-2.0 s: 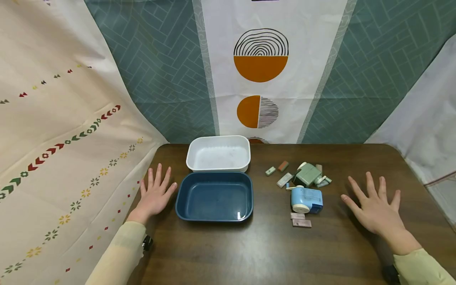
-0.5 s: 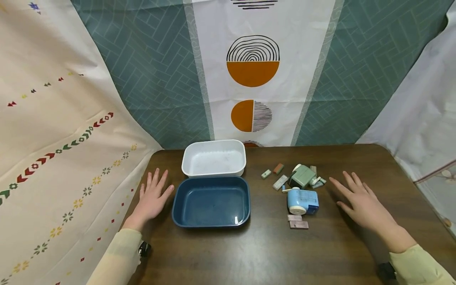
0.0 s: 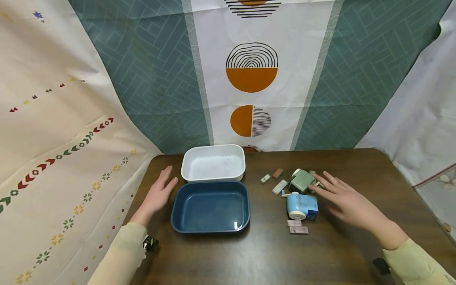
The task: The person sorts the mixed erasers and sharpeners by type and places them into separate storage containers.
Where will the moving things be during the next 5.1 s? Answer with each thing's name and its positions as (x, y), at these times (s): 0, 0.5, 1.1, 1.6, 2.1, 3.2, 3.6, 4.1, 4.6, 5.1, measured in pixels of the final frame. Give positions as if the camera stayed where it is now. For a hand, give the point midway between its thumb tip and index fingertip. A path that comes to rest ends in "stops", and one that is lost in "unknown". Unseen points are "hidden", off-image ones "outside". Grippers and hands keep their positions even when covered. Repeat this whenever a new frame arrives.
blue crank pencil sharpener: (302, 206) (302, 206) (302, 206) (302, 206) (302, 206) (302, 206) (301, 206) (299, 205) (291, 191) (267, 179)
left hand: (171, 172) (175, 169) (178, 165) (182, 165) stops
right hand: (317, 197) (309, 198) (309, 195) (307, 200) (302, 203) (302, 207) (301, 208) (300, 207) (293, 194) (269, 181)

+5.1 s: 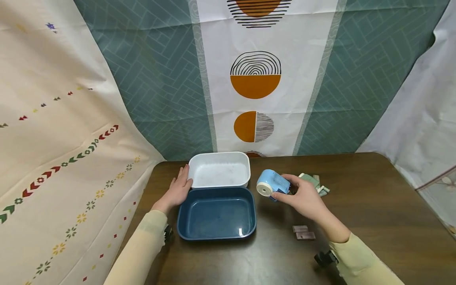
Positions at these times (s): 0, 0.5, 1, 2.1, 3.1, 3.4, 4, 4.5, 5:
blue crank pencil sharpener: (273, 184) (248, 177) (234, 171) (220, 165) (209, 167) (201, 177) stops
right hand: (275, 186) (249, 180) (235, 173) (219, 167) (208, 171) (205, 167) (220, 161) (237, 159) (254, 161)

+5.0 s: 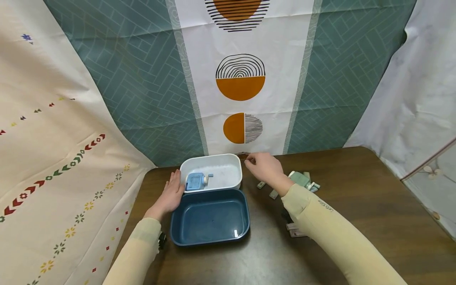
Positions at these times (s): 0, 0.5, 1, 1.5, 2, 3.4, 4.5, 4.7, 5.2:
right hand: (244, 161) (268, 162) (287, 165) (296, 177) (292, 181) stops

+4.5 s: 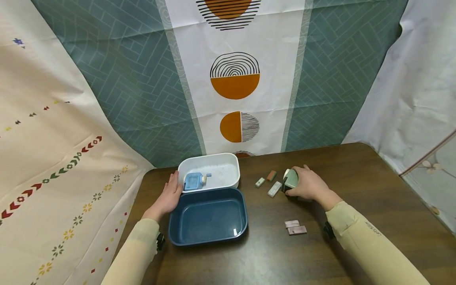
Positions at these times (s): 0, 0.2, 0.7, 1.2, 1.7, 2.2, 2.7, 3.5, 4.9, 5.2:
green crank pencil sharpener: (291, 180) (291, 180) (291, 180) (290, 180) (290, 180) (289, 180) (279, 174) (259, 173) (237, 170) (232, 169)
right hand: (287, 180) (288, 181) (287, 180) (287, 180) (286, 181) (286, 180) (274, 175) (254, 172) (232, 170) (228, 169)

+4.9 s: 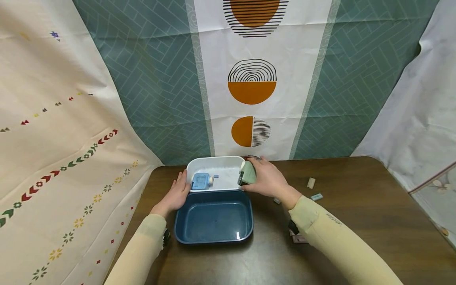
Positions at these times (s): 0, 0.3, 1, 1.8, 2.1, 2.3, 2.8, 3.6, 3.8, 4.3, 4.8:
green crank pencil sharpener: (247, 173) (242, 172) (235, 171) (229, 173) (227, 172) (225, 173) (229, 180) stops
right hand: (242, 173) (238, 172) (231, 170) (224, 173) (223, 173) (219, 174) (218, 170) (229, 164) (230, 165) (244, 165) (274, 165)

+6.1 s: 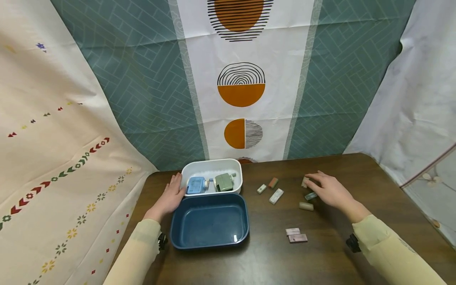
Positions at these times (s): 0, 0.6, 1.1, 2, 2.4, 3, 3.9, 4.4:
left hand: (180, 181) (174, 183) (172, 203) (175, 209) stops
right hand: (304, 179) (307, 182) (306, 192) (308, 202) (307, 205) (304, 206) (300, 207) (297, 207)

